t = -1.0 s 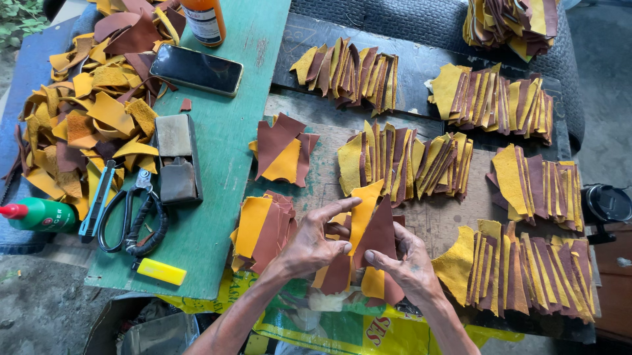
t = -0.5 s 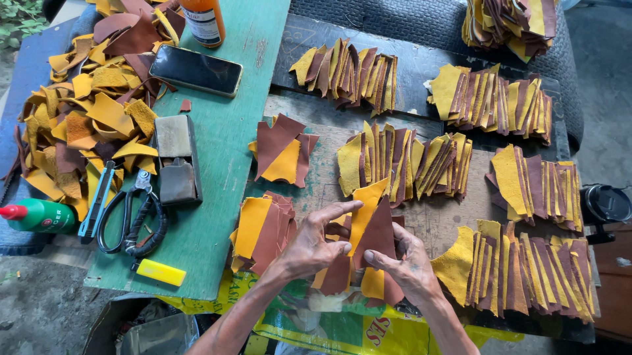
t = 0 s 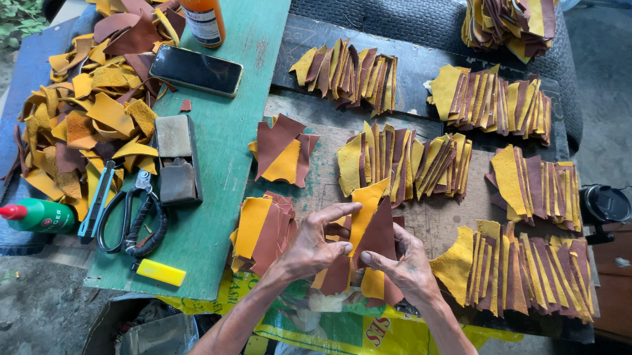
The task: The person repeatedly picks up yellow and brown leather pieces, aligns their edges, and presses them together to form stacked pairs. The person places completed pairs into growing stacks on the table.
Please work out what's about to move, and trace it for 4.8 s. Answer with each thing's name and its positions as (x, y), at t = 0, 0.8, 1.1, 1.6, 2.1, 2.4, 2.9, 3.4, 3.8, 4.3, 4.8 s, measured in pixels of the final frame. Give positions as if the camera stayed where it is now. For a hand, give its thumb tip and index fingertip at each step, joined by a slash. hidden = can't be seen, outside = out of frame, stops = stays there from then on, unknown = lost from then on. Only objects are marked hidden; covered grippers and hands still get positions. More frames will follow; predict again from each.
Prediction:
yellow leather piece: (364, 212) (343, 197) (362, 211) (362, 211) (360, 211) (360, 212) (359, 213) (359, 213) (355, 207) (355, 206) (358, 217)
left hand: (345, 248)/(361, 205) (344, 226)/(342, 190) (349, 240)/(359, 208) (350, 240)/(358, 207) (350, 241)/(357, 206) (351, 242)/(357, 206) (352, 245)/(354, 205) (353, 249)/(352, 206) (355, 244)/(355, 205) (357, 246)/(355, 206) (353, 246)/(358, 210)
right hand: (363, 255)/(366, 228) (368, 249)/(373, 228) (369, 249)/(371, 227) (368, 249)/(372, 224) (370, 249)/(372, 230) (369, 249)/(372, 228) (368, 249)/(373, 230) (371, 246)/(382, 221) (358, 256)/(369, 222) (365, 252)/(374, 226) (363, 257)/(371, 227)

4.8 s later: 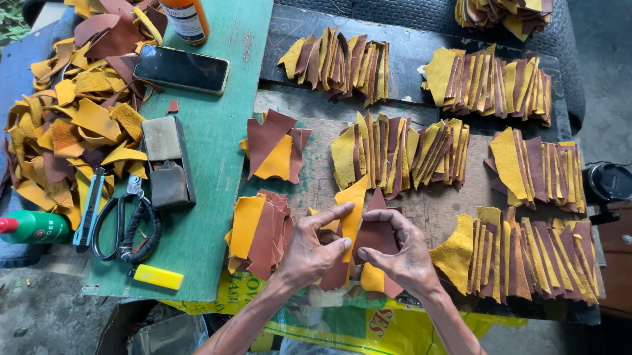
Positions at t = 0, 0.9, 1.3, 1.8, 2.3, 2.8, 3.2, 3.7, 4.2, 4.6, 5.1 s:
yellow leather piece: (351, 211) (352, 219) (346, 214) (350, 219) (351, 221) (349, 222) (350, 227) (347, 228) (347, 231) stops
brown triangular leather piece: (375, 233) (375, 234) (376, 232) (377, 236) (374, 237) (376, 239) (373, 243) (370, 244) (368, 249) (363, 252) (361, 252)
left hand: (346, 242)/(351, 204) (350, 247)/(352, 208) (349, 242)/(346, 206) (349, 246)/(352, 210) (351, 248)/(353, 212) (351, 244)/(348, 212) (351, 246)/(353, 217) (350, 243)/(351, 217) (351, 241)/(352, 218) (352, 242)/(352, 217) (352, 239)/(351, 211)
right hand: (358, 253)/(365, 220) (358, 255)/(369, 223) (362, 249)/(371, 223) (364, 255)/(370, 226) (362, 257)/(370, 228) (364, 249)/(371, 226) (365, 253)/(369, 228) (361, 252)/(366, 229) (364, 248)/(367, 228) (369, 256)/(370, 228) (365, 241)/(366, 223)

